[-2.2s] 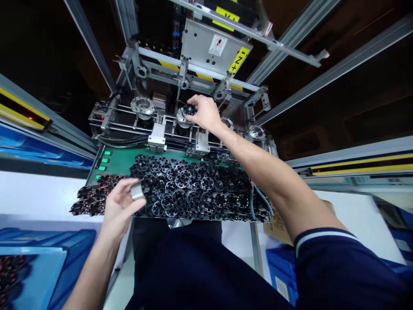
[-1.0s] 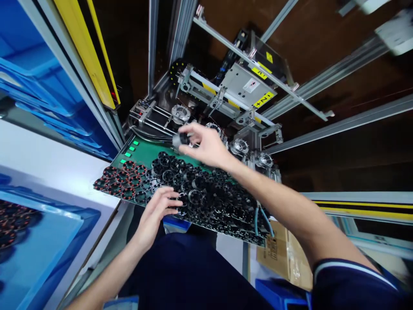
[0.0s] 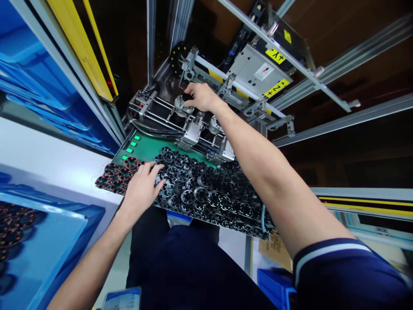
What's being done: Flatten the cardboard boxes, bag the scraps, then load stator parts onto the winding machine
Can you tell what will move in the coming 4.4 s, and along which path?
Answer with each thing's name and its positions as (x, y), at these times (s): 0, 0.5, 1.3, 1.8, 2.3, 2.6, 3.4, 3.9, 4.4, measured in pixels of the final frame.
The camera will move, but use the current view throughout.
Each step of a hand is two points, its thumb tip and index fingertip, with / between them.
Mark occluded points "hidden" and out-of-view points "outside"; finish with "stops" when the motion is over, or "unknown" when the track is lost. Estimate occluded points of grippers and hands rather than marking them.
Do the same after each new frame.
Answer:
black and silver stator core: hidden hidden (198, 182) (289, 163) (269, 162) (274, 163) (316, 238) (314, 232) (301, 168)
black and silver stator core: hidden (152, 171) (150, 207) (244, 141) (232, 143) (234, 144) (284, 220) (289, 228) (244, 142)
left hand: (162, 179)/(163, 168) (160, 169)/(156, 169) (161, 214)/(138, 196) (252, 153)/(246, 136) (239, 151)/(231, 138) (243, 156)/(233, 140) (320, 245)/(269, 194) (318, 247)/(280, 213) (253, 154)/(241, 135)
right hand: (180, 108)/(182, 95) (168, 129)/(177, 104) (199, 190)/(193, 175) (280, 168)/(284, 158) (264, 164)/(270, 157) (266, 165)/(273, 161) (344, 259)/(302, 223) (337, 248)/(296, 208) (296, 173)/(296, 161)

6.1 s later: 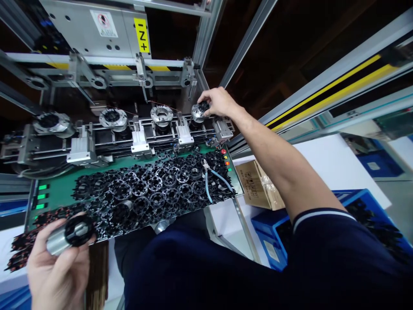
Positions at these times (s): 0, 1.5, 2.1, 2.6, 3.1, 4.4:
black and silver stator core: (71, 234) (161, 108) (158, 112) stops
left hand: (83, 238)/(62, 218) outside (86, 142)/(47, 119) unknown
right hand: (195, 117)/(198, 104) (160, 117)/(161, 100) (165, 121)/(156, 110) (165, 121)/(157, 105) (173, 131)/(161, 104) (233, 175)/(226, 170)

